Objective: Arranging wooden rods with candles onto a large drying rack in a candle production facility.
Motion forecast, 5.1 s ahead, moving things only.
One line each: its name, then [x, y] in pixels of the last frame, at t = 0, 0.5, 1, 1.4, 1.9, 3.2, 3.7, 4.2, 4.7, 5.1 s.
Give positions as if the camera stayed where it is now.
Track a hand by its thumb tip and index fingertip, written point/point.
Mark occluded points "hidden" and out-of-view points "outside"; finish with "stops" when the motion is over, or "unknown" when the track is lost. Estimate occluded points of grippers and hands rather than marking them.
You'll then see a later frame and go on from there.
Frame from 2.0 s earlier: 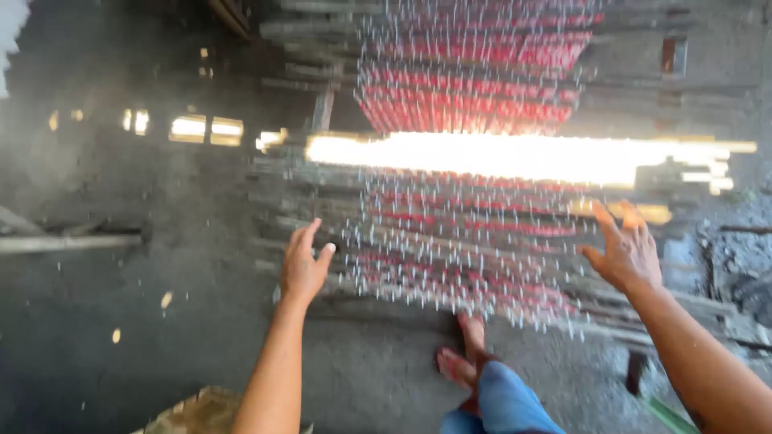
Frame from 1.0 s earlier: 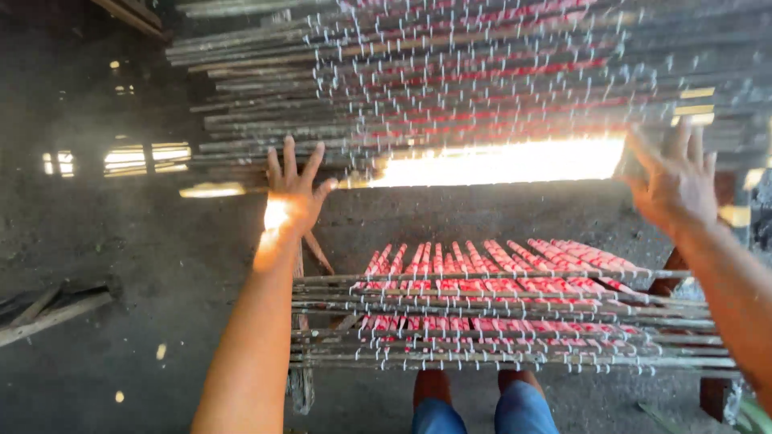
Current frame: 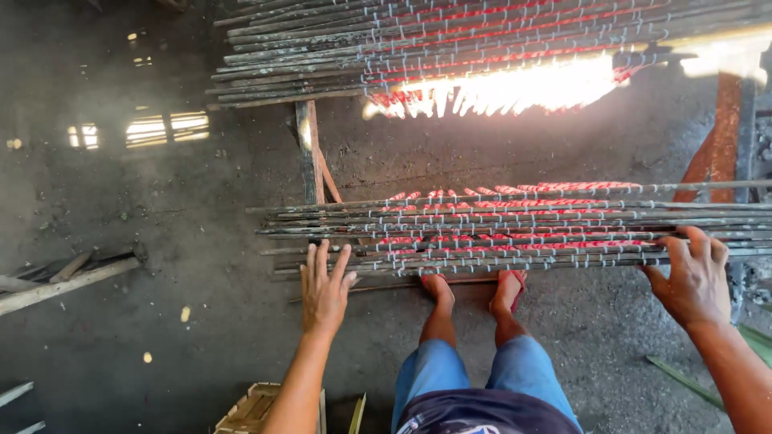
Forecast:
small bunch of candle rods: [513, 231] [510, 183] [508, 149] [497, 145] stops
wooden rod with red-white candles: hidden hidden hidden [496, 211] [477, 214] [498, 218] [500, 221] [488, 219] stops
left hand: [350, 274]/[348, 247] [341, 228]/[340, 205] [337, 218]/[330, 202] [335, 225]/[334, 210] [332, 229]/[330, 224] [332, 234]/[333, 226] stops
right hand: [644, 271]/[662, 245] [636, 211]/[654, 185] [634, 214]/[661, 175] [507, 248]/[497, 233] [361, 268]/[361, 230] [436, 261]/[441, 229] [573, 258]/[601, 236] [599, 244]/[617, 220] [629, 243]/[649, 212] [568, 256]/[580, 230]

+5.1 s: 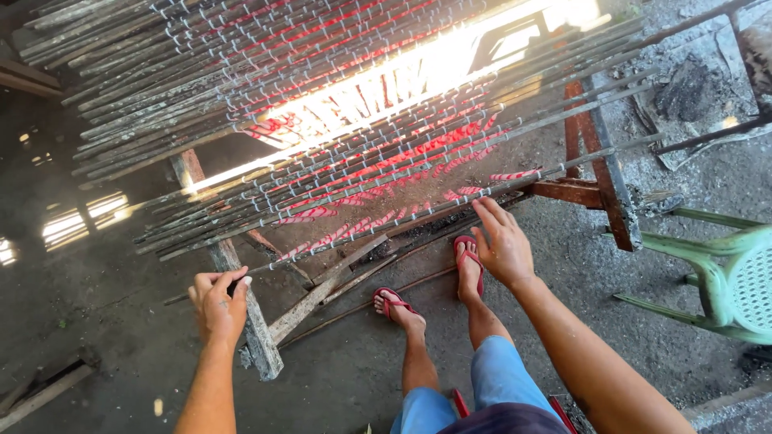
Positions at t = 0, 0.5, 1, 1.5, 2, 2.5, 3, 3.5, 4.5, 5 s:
wooden rod with red-white candles: [410, 216] [410, 218] [414, 216] [421, 215] [428, 212] [422, 217] [432, 258] [424, 257] stops
wooden rod with red-white candles: hidden hidden hidden hidden hidden hidden [400, 173] [413, 185] [413, 208] [412, 206]
left hand: [247, 282]/[246, 276] [248, 282]/[245, 277] [247, 282]/[245, 278] [248, 283]/[246, 276] [248, 281]/[247, 275] [252, 285]/[245, 272] [254, 262]/[240, 240] [259, 257]/[251, 251] [268, 264]/[262, 258] [269, 264]/[262, 256]
right hand: [473, 232]/[475, 204] [488, 221]/[494, 191] [448, 238]/[451, 208] [445, 248]/[441, 223] [421, 249]/[422, 218] [474, 215]/[468, 190] [488, 250]/[479, 239] [485, 204]/[485, 174] [494, 216]/[491, 190] [495, 213]/[496, 181]

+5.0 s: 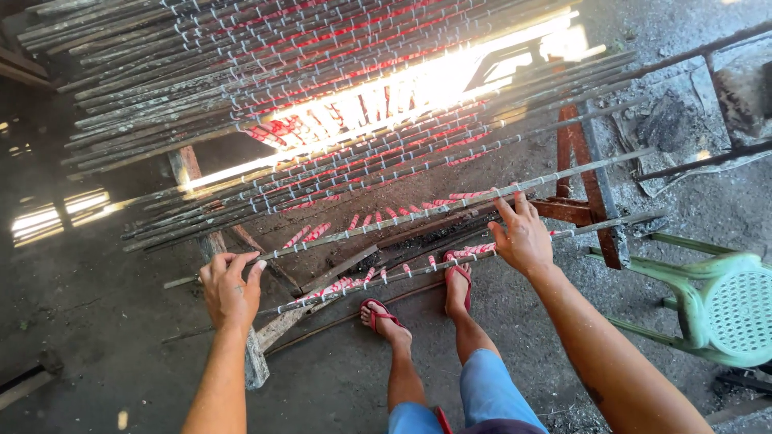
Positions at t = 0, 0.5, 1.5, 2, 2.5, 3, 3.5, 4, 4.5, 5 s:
wooden rod with red-white candles: [410, 217] [415, 215] [405, 214] [403, 216] [412, 213] [425, 211] [432, 209] [431, 211] [436, 239] [436, 254]
left hand: [262, 268]/[256, 260] [262, 267]/[256, 259] [261, 288]/[263, 255] [248, 288]/[257, 252] [252, 283]/[251, 254] [241, 295]/[235, 269] [251, 299]/[238, 269] [247, 298]/[238, 269] [260, 322]/[250, 296] [227, 251]/[214, 225]
right hand: [492, 228]/[494, 196] [438, 248]/[436, 219] [298, 283]/[299, 251] [292, 292]/[287, 259] [323, 278]/[324, 250] [378, 256]/[388, 231] [396, 256]/[400, 232] [451, 229]/[452, 211] [493, 250]/[492, 218] [414, 251]/[402, 232]

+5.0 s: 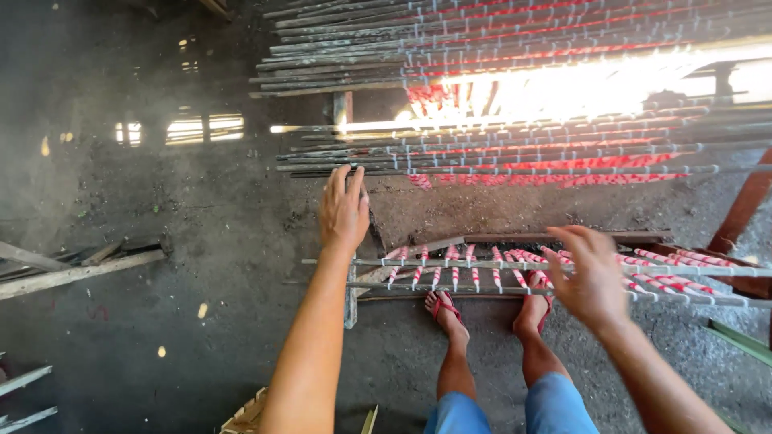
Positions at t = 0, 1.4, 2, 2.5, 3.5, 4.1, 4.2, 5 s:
wooden rod with red-white candles: [537, 171] [529, 203] [538, 205] [535, 206] [534, 209] [536, 212] [535, 211] [542, 211]
left hand: [362, 197]/[359, 170] [364, 203]/[362, 199] [364, 205]/[362, 199] [363, 207]/[362, 200] [373, 232]/[368, 201] [377, 238]/[369, 201] stops
right hand: [552, 255]/[547, 232] [440, 236]/[455, 202] [473, 239]/[489, 217] [458, 242]/[471, 207] [639, 246]/[650, 220] [626, 250]/[628, 223] [614, 247]/[620, 218] [568, 242]/[578, 214]

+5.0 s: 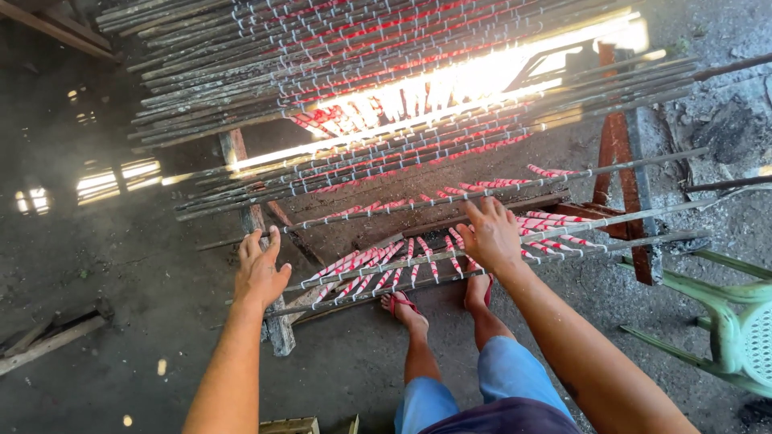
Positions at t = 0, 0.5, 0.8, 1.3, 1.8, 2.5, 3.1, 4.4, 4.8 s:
wooden rod with red-white candles: [446, 200] [450, 203] [463, 231] [452, 245] stops
wooden rod with red-white candles: hidden hidden hidden [424, 161] [438, 179] [441, 176] [414, 181] [432, 179] [442, 177]
left hand: [288, 265]/[273, 232] [283, 267]/[273, 240] [288, 281]/[282, 268] [282, 218]/[275, 194] [294, 243]/[288, 211] [308, 244]/[310, 204] [283, 250]/[280, 211] [280, 242]/[272, 216] [292, 248]/[277, 216]
right hand: [460, 229]/[463, 202] [525, 207]/[531, 177] [539, 230]/[538, 207] [530, 157]/[534, 123] [524, 196]/[526, 167] [405, 242]/[394, 223] [313, 246]/[306, 210] [403, 224]/[402, 198] [422, 219]/[426, 197]

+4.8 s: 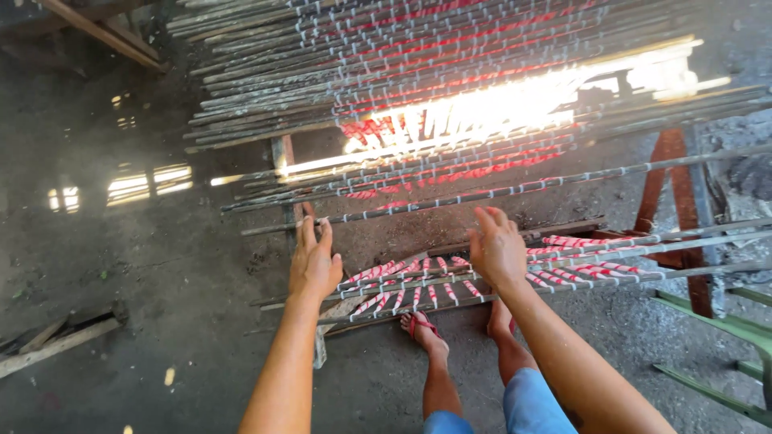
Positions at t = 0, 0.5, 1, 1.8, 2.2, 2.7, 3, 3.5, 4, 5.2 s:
wooden rod with red-white candles: [489, 194] [486, 196] [481, 198] [485, 198] [485, 196] [492, 195] [492, 229] [485, 263] stops
wooden rod with red-white candles: hidden hidden hidden hidden hidden hidden hidden [464, 170] [474, 190] [485, 194]
left hand: [337, 257]/[324, 223] [341, 262]/[326, 226] [342, 261]/[326, 226] [344, 263]/[327, 229] [344, 263]/[327, 227] [335, 261]/[325, 229] [334, 282]/[324, 255] [321, 220]/[313, 192] [330, 220]/[332, 218] [322, 226]/[324, 221]
right hand: [471, 235]/[476, 213] [496, 233]/[500, 203] [542, 218]/[548, 192] [523, 226]/[521, 200] [517, 228]/[515, 194] [580, 200]/[592, 167] [598, 227]/[593, 203] [579, 182]/[589, 142] [571, 208]/[572, 190] [558, 221]/[559, 196]

